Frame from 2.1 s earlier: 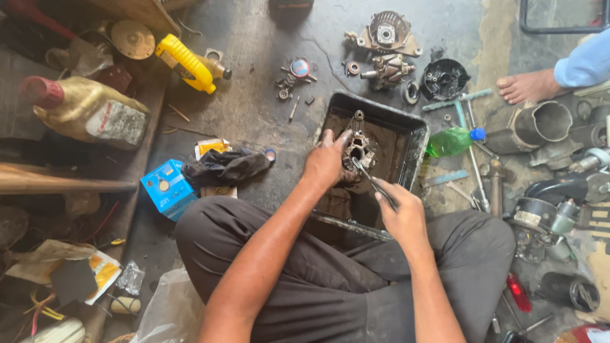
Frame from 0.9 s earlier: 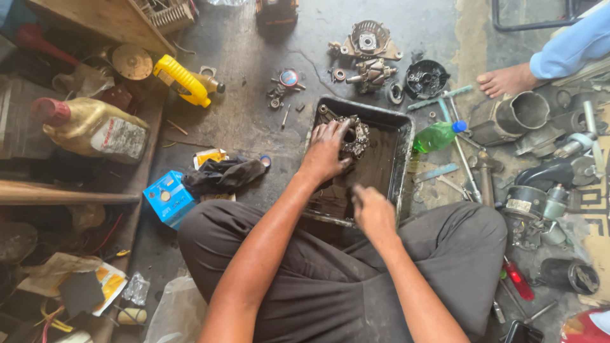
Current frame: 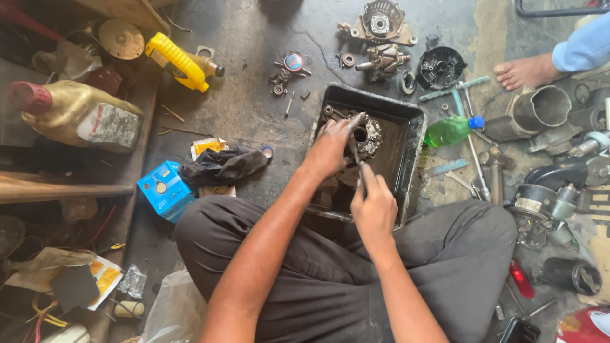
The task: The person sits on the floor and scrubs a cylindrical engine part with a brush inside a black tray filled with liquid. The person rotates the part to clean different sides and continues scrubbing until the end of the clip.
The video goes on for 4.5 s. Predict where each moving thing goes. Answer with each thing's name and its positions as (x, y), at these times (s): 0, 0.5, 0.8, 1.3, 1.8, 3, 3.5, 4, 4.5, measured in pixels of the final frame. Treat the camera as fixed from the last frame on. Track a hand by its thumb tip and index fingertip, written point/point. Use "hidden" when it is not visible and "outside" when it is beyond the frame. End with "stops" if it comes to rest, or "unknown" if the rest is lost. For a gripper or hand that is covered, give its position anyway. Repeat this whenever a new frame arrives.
round metal alternator housing: (360, 136) (362, 139) (359, 140) (362, 144) (362, 149) (365, 130) (366, 132) stops
dark-handled cleaning brush: (359, 168) (361, 162) (357, 163) (363, 156) (379, 191) (369, 167) (370, 171) (361, 167) (362, 174)
left hand: (342, 157)/(360, 112) (347, 160)/(358, 110) (344, 161)/(357, 107) (349, 168)/(357, 110) (331, 151)/(347, 120) (361, 163)/(358, 110) (356, 157)/(360, 112) (356, 156)/(363, 112) (348, 152)/(360, 119)
right hand: (364, 186)/(366, 169) (365, 177)/(366, 159) (362, 178)/(361, 160) (368, 174)/(369, 156) (381, 197)/(385, 191) (371, 180)/(373, 163) (369, 181)/(371, 168) (361, 180)/(361, 168) (359, 185)/(360, 173)

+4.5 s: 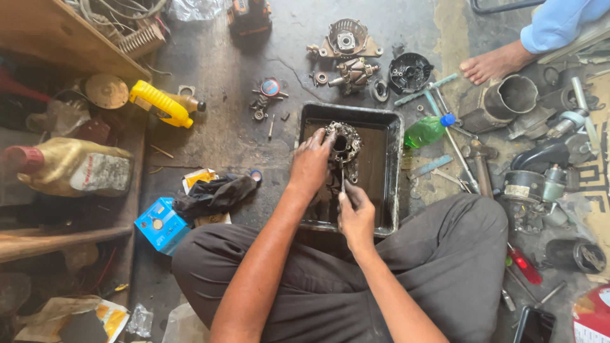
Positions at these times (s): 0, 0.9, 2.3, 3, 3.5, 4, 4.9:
round metal alternator housing: (342, 144) (343, 147) (339, 160) stops
dark-handled cleaning brush: (343, 182) (375, 185) (357, 188) (379, 193) (353, 197) (357, 179) (363, 181)
left hand: (328, 163)/(332, 130) (347, 170)/(324, 131) (326, 181)/(329, 135) (326, 181)/(334, 137) (329, 190)/(326, 133) stops
right hand: (341, 193)/(342, 181) (369, 192)/(371, 177) (364, 202)/(363, 189) (382, 201)/(382, 191) (356, 201)/(355, 193) (365, 192)/(363, 180) (367, 187)/(369, 178)

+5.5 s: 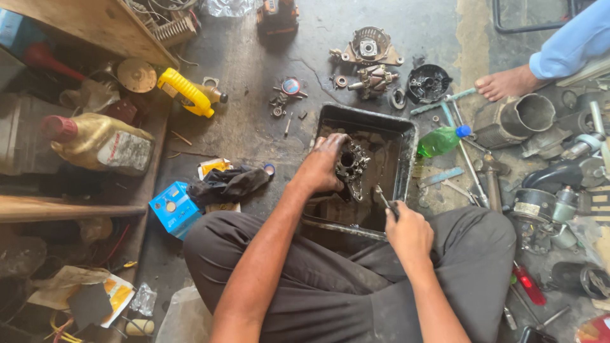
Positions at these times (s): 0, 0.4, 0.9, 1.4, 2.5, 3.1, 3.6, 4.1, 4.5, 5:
round metal alternator housing: (349, 162) (351, 155) (343, 174) (362, 182) (341, 168) (350, 173) (352, 172) (354, 172) (353, 172) (349, 168)
dark-handled cleaning brush: (387, 202) (370, 190) (363, 202) (382, 201) (356, 214) (375, 187) (370, 178) (372, 176) (370, 174) (379, 193)
left hand: (339, 189)/(343, 137) (345, 189)/(339, 132) (329, 174)/(359, 145) (341, 195)/(364, 156) (336, 194)/(353, 153) (338, 185)/(358, 155) (338, 185)/(361, 159) (339, 187)/(361, 159) (338, 189)/(362, 157) (362, 190)/(332, 141)
right hand: (386, 209)/(390, 204) (370, 197)/(374, 196) (368, 214)/(377, 195) (379, 210)/(383, 203) (358, 214)/(358, 206) (376, 194)/(373, 181) (384, 185)/(377, 176) (391, 179)/(382, 173) (386, 177)/(375, 170) (389, 203)/(392, 193)

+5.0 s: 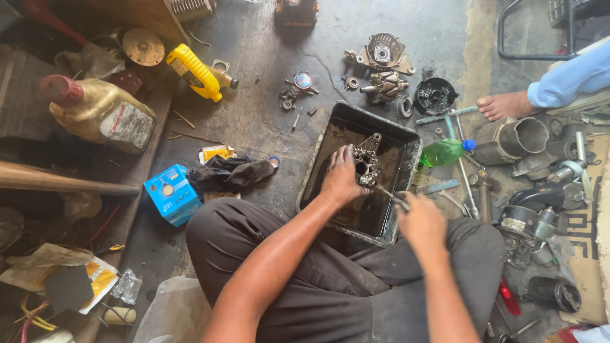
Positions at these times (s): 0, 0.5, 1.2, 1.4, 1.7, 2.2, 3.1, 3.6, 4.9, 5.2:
dark-handled cleaning brush: (390, 195) (400, 198) (375, 199) (379, 197) (378, 198) (369, 206) (379, 193) (377, 189) (386, 189) (387, 191)
left hand: (373, 191)/(350, 139) (342, 179)/(368, 150) (348, 185)/(376, 159) (351, 177)/(378, 158) (351, 178)/(378, 158) (353, 177)/(377, 155) (354, 190)/(370, 152) (352, 186)/(366, 148) (349, 192)/(367, 148) (351, 189)/(371, 151)
right hand: (399, 206)/(403, 196) (404, 209)/(407, 199) (384, 203)/(379, 189) (387, 205)/(380, 191) (384, 215)/(379, 190) (380, 208)/(378, 194) (379, 205)/(380, 192) (380, 201)/(376, 192) (394, 207)/(390, 192) (396, 211)/(393, 196)

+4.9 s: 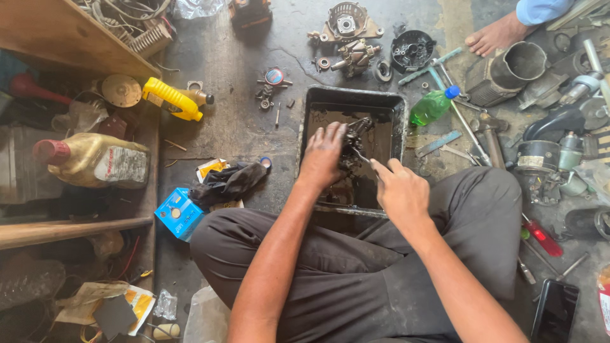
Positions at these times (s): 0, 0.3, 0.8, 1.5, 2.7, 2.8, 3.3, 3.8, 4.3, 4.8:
dark-handled cleaning brush: (367, 161) (369, 163) (369, 179) (386, 175) (361, 164) (369, 167) (370, 172) (402, 170) (367, 181) (361, 190)
left hand: (338, 172)/(342, 124) (339, 169)/(347, 126) (339, 167)/(347, 123) (349, 166)/(328, 119) (357, 170)/(327, 127) (359, 170)/(327, 129) (359, 171)/(325, 127) (335, 163)/(325, 126) (342, 170)/(349, 119) (356, 162)/(343, 115)
right hand: (380, 178)/(372, 163) (383, 181)/(376, 166) (369, 184)/(369, 172) (385, 186)/(387, 172) (369, 179)/(367, 164) (372, 178)/(370, 163) (376, 181)/(375, 169) (402, 182)/(403, 168) (376, 192)/(372, 179) (366, 195)/(361, 181)

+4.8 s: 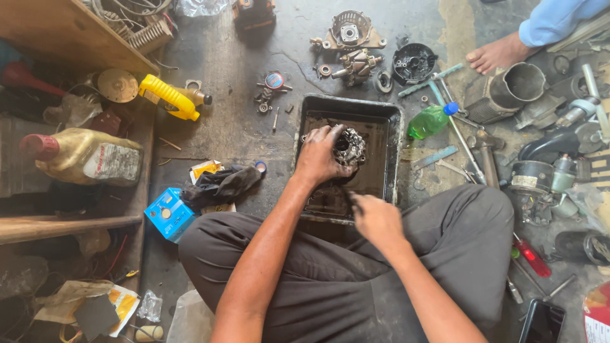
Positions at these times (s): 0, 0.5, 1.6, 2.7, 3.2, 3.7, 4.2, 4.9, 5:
dark-handled cleaning brush: (354, 200) (362, 172) (369, 190) (368, 185) (355, 191) (363, 185) (355, 164) (347, 170) (355, 179)
left hand: (350, 172)/(340, 124) (350, 177)/(349, 131) (356, 164)/(325, 122) (349, 176)/(335, 132) (329, 162)/(324, 127) (333, 162)/(331, 134) (331, 163)/(336, 135) (334, 166)/(330, 134) (333, 167)/(334, 136)
right hand: (359, 205)/(354, 191) (366, 191)/(365, 174) (369, 201)/(369, 188) (374, 196)/(375, 180) (355, 197)/(353, 183) (365, 197)/(364, 179) (354, 178)/(356, 160) (348, 184)/(352, 166) (354, 183)/(357, 165)

